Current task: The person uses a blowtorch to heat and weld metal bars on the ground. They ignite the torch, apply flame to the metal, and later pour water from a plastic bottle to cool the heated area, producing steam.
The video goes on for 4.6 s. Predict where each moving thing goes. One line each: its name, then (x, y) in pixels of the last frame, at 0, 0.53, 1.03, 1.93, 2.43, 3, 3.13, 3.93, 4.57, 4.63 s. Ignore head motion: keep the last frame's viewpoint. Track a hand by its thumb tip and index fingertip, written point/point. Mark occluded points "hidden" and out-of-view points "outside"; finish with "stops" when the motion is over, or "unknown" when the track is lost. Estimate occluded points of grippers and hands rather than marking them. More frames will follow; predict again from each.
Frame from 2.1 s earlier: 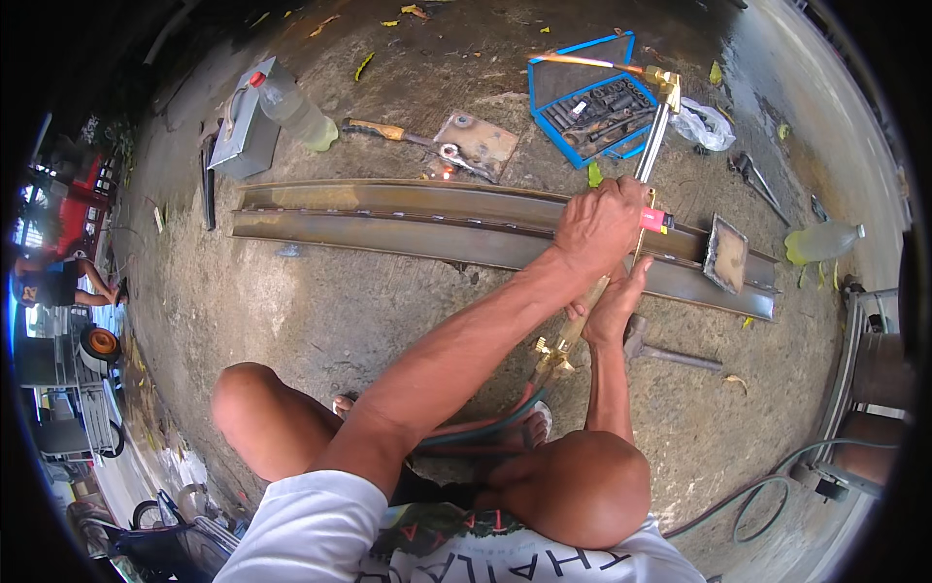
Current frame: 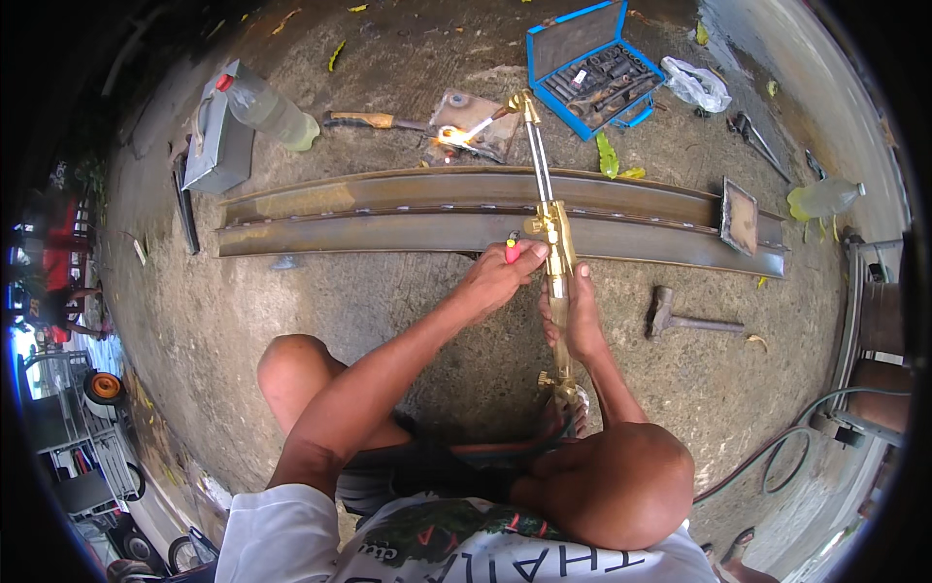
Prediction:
right hand: (590, 260)/(545, 288) (572, 253)/(540, 283) (566, 252)/(535, 284) stops

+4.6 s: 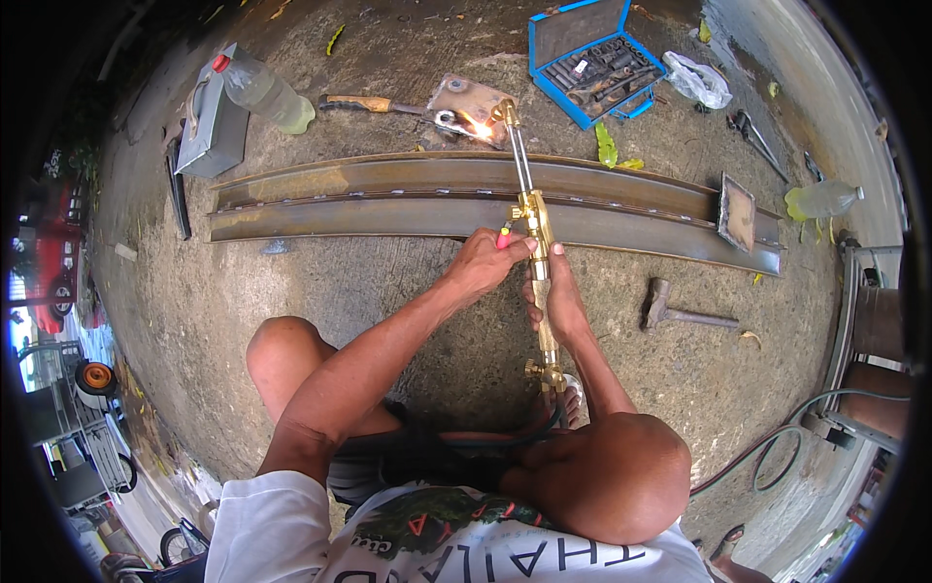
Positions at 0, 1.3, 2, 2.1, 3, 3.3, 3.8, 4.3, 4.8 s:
pink lighter: (502, 238) hidden (504, 237) (504, 238) (505, 236) (506, 236) (505, 322) (515, 342) (506, 322)

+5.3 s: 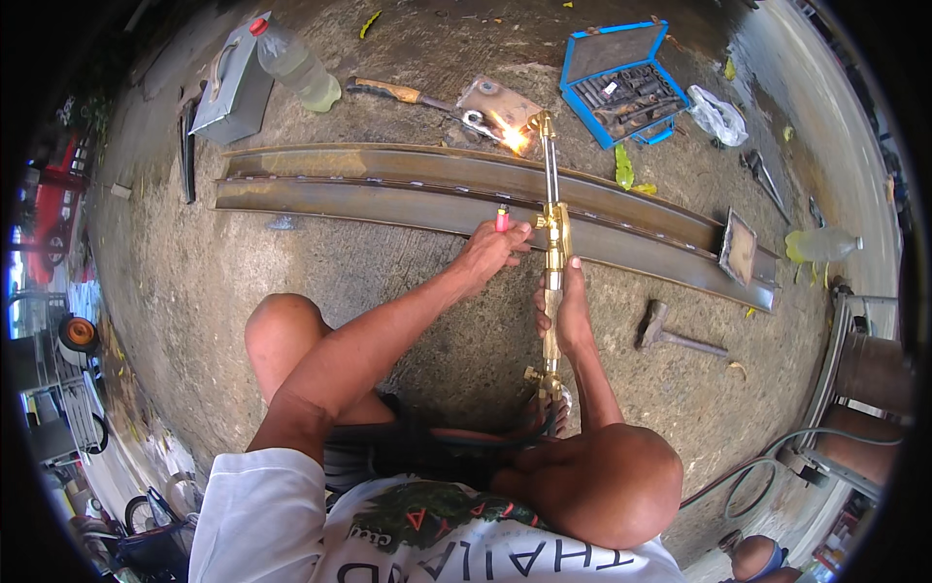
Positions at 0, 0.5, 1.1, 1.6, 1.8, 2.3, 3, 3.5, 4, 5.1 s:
pink lighter: (502, 220) (518, 239) (517, 241) (518, 236) stops
left hand: (524, 222)/(529, 229) (545, 250)/(542, 258) (547, 249)/(543, 255) stops

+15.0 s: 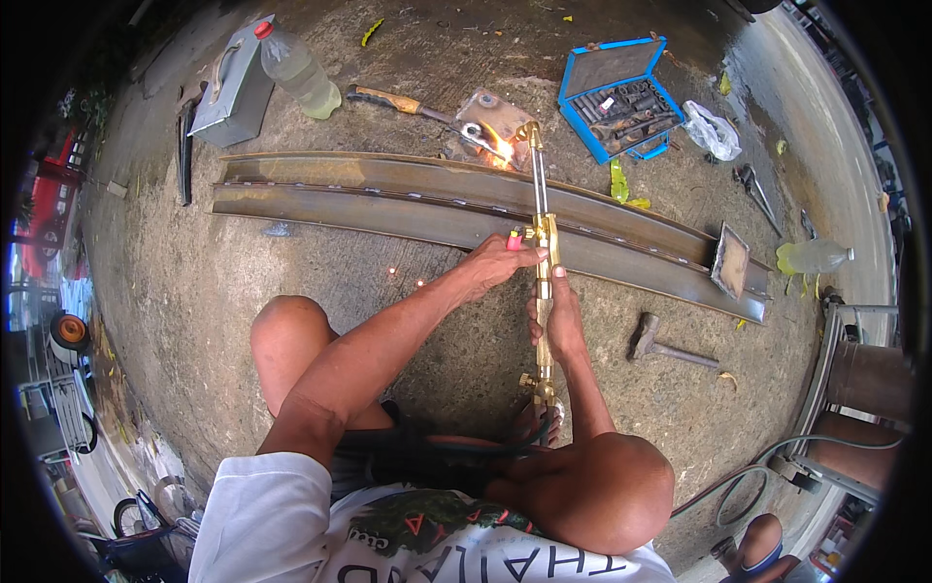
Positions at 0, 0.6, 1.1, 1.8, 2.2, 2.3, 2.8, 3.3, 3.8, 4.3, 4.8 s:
brass cutting torch: (545, 257) (546, 257) (545, 257) (547, 259) (548, 261) (548, 261) (549, 260) (549, 261) (550, 257) (578, 242) (558, 257)
left hand: (548, 252)/(543, 260) (548, 253)/(543, 261) (548, 254)/(544, 262) (548, 258)/(542, 266) (549, 259)/(544, 266) (548, 259)/(544, 266) (550, 259)/(545, 266) (551, 260)/(545, 266) (552, 257)/(547, 265) (566, 251)/(562, 249) (553, 262)/(547, 265)

